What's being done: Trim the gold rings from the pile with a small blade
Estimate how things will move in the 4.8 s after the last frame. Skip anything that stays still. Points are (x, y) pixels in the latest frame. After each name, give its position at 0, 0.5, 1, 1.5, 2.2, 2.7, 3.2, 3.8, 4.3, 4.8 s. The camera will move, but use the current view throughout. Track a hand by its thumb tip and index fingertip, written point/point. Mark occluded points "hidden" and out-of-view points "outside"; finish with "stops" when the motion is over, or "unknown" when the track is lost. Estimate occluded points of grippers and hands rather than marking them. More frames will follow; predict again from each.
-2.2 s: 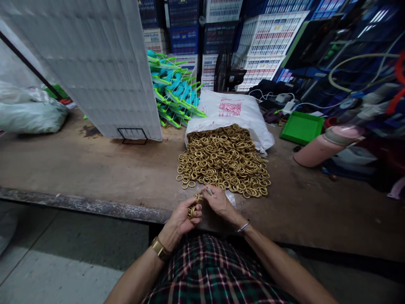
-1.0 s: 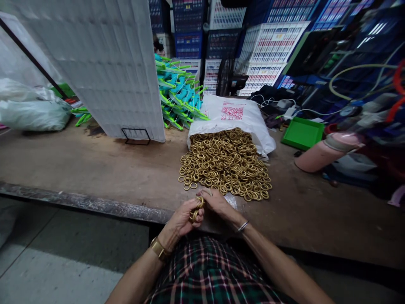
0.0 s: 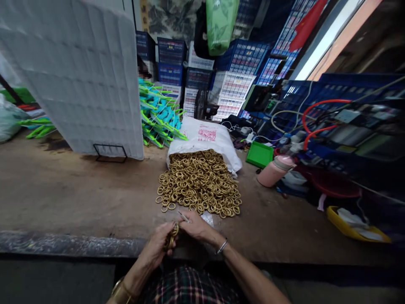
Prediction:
small blade with white handle: (184, 217) (187, 218) (190, 219) (188, 220) (183, 229) (181, 229) (182, 231) (181, 229) (179, 236) (179, 238)
bunch of gold rings: (171, 238) (172, 241) (177, 241) (175, 243) (172, 240) (172, 239) (172, 241) (170, 245) (168, 247) (168, 249)
left hand: (176, 221)/(177, 229) (178, 227)/(180, 235) (182, 227)/(182, 236) (178, 226)/(180, 237) (176, 228)/(176, 235) (176, 227)/(176, 234) (178, 228)/(178, 235) (177, 232)/(177, 241) (174, 232)/(176, 242) (174, 234)/(175, 243)
right hand: (182, 226)/(184, 228) (181, 225)/(183, 228) (182, 223)/(181, 232) (178, 222)/(176, 229) (185, 232)/(179, 234) (184, 230)/(178, 232) (184, 231)/(178, 232) (185, 231)/(179, 231) (181, 235)/(176, 236) (180, 237)/(177, 237)

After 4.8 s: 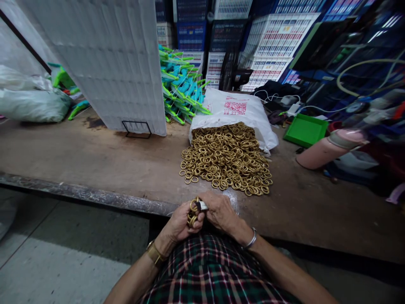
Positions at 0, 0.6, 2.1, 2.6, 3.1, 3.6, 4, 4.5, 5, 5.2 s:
small blade with white handle: (202, 206) (204, 205) (225, 191) (212, 186) (226, 185) (221, 193) (216, 192) (215, 194) (214, 195) (208, 201)
gold ring: hidden hidden hidden hidden (216, 184) (211, 194) (206, 195) (207, 200) (205, 198) (204, 198)
right hand: (204, 205)/(200, 206) (204, 205)/(201, 207) (222, 190)/(217, 187) (217, 189)/(212, 185) (221, 182)/(219, 185) (213, 190)/(213, 196) (209, 191)/(211, 198) (209, 193)/(211, 201) (208, 195)/(209, 204) (211, 206)/(205, 208)

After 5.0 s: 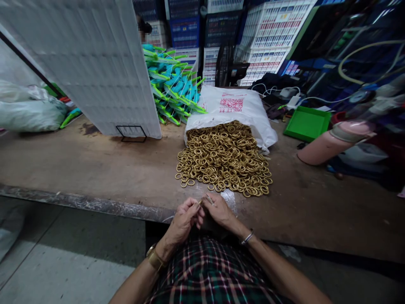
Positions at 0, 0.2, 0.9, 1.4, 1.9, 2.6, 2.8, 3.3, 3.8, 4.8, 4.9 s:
small blade with white handle: (209, 199) (204, 206) (202, 206) (196, 186) (192, 184) (209, 191) (207, 192) (206, 195) (205, 197) (187, 185) (185, 183)
gold ring: (191, 182) (191, 182) (191, 182) (191, 182) (194, 189) (200, 202) (199, 204) (196, 203) (196, 203) hidden hidden
left hand: (199, 204)/(199, 210) (198, 203)/(198, 208) (196, 204)/(196, 211) (188, 207)/(193, 214) (182, 204)/(182, 206) (197, 206)/(198, 199) (196, 204)/(198, 203) (195, 202)/(197, 207) (193, 203)/(195, 208) (183, 202)/(185, 208) (181, 202)/(183, 205)
right hand: (203, 200)/(205, 208) (207, 211)/(201, 213) (205, 211)/(198, 211) (199, 190)/(196, 186) (194, 186)/(193, 182) (200, 199)/(202, 198) (198, 199)/(200, 200) (196, 199)/(199, 205) (201, 199)/(201, 206) (186, 187)/(189, 184) (185, 185)/(187, 182)

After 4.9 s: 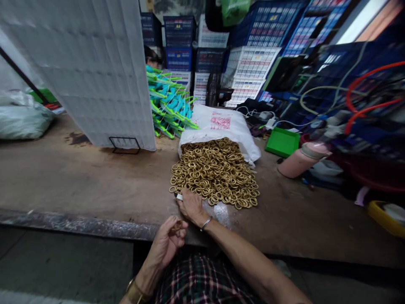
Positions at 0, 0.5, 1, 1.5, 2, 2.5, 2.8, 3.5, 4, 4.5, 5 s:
small blade with white handle: (179, 197) (187, 202) (192, 211) (203, 210) (206, 211) (198, 218) (197, 220) (187, 196) (193, 195) (207, 200) (204, 205)
gold ring: hidden hidden (188, 216) (196, 217) (200, 219) (196, 219) (194, 219) hidden hidden hidden hidden
left hand: (177, 217)/(179, 220) (176, 215)/(175, 217) (188, 216)/(187, 218) (198, 218)/(197, 222) (200, 219)/(199, 225) (196, 217)/(196, 223) (195, 218)/(195, 223) (187, 219)/(188, 224) (181, 214)/(181, 220) (191, 207)/(190, 200) (196, 212)/(195, 216)
right hand: (180, 199)/(182, 195) (190, 208)/(187, 204) (190, 214)/(187, 213) (197, 212)/(200, 218) (199, 212)/(201, 220) (203, 224)/(197, 225) (201, 224)/(195, 225) (192, 200)/(187, 190) (198, 199)/(193, 195) (197, 207)/(199, 209) (194, 208)/(198, 214)

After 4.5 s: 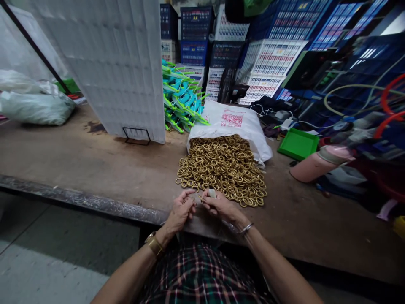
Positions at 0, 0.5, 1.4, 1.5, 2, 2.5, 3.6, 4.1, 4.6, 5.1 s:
small blade with white handle: (212, 193) (208, 197) (208, 197) (207, 197) (209, 196) (200, 206) (198, 193) (200, 200) stops
gold ring: hidden hidden hidden hidden hidden hidden (195, 195) (193, 202) (194, 206) (195, 205)
left hand: (196, 198)/(195, 192) (200, 202)/(199, 206) (199, 203)/(199, 208) (199, 204)/(200, 210) (198, 204)/(198, 210) (197, 202)/(195, 210) (183, 199)/(183, 204) (192, 201)/(190, 205) (194, 205)/(193, 210) (192, 205)/(192, 210)
right hand: (202, 198)/(203, 200) (199, 199)/(202, 206) (198, 198)/(199, 203) (198, 198)/(199, 203) (202, 197)/(202, 203) (203, 211)/(197, 210) (199, 196)/(196, 193) (195, 200)/(194, 201) (195, 200)/(198, 207) (198, 202)/(198, 208)

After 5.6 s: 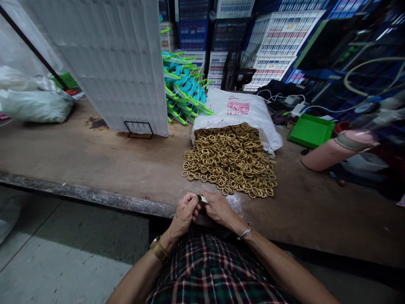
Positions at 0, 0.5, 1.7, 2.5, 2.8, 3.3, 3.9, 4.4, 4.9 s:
small blade with white handle: (203, 198) (205, 184) (214, 185) (218, 183) (218, 184) (217, 187) (217, 189) (209, 200) (208, 202)
gold ring: hidden hidden (204, 191) (208, 190) (209, 191) (209, 190) (208, 197) (206, 199) (205, 201)
left hand: (199, 196)/(198, 202) (195, 195)/(196, 205) (205, 186)/(204, 194) (210, 189)/(207, 193) (211, 190)/(209, 196) (213, 190)/(208, 198) (208, 197)/(206, 202) (205, 197)/(203, 202) (205, 199)/(202, 205)
right hand: (209, 205)/(202, 202) (207, 186)/(205, 183) (205, 189)/(208, 192) (208, 185)/(208, 187) (208, 185)/(209, 190) (208, 188)/(211, 195) (209, 190)/(210, 198) (214, 206)/(205, 204) (213, 207)/(204, 205)

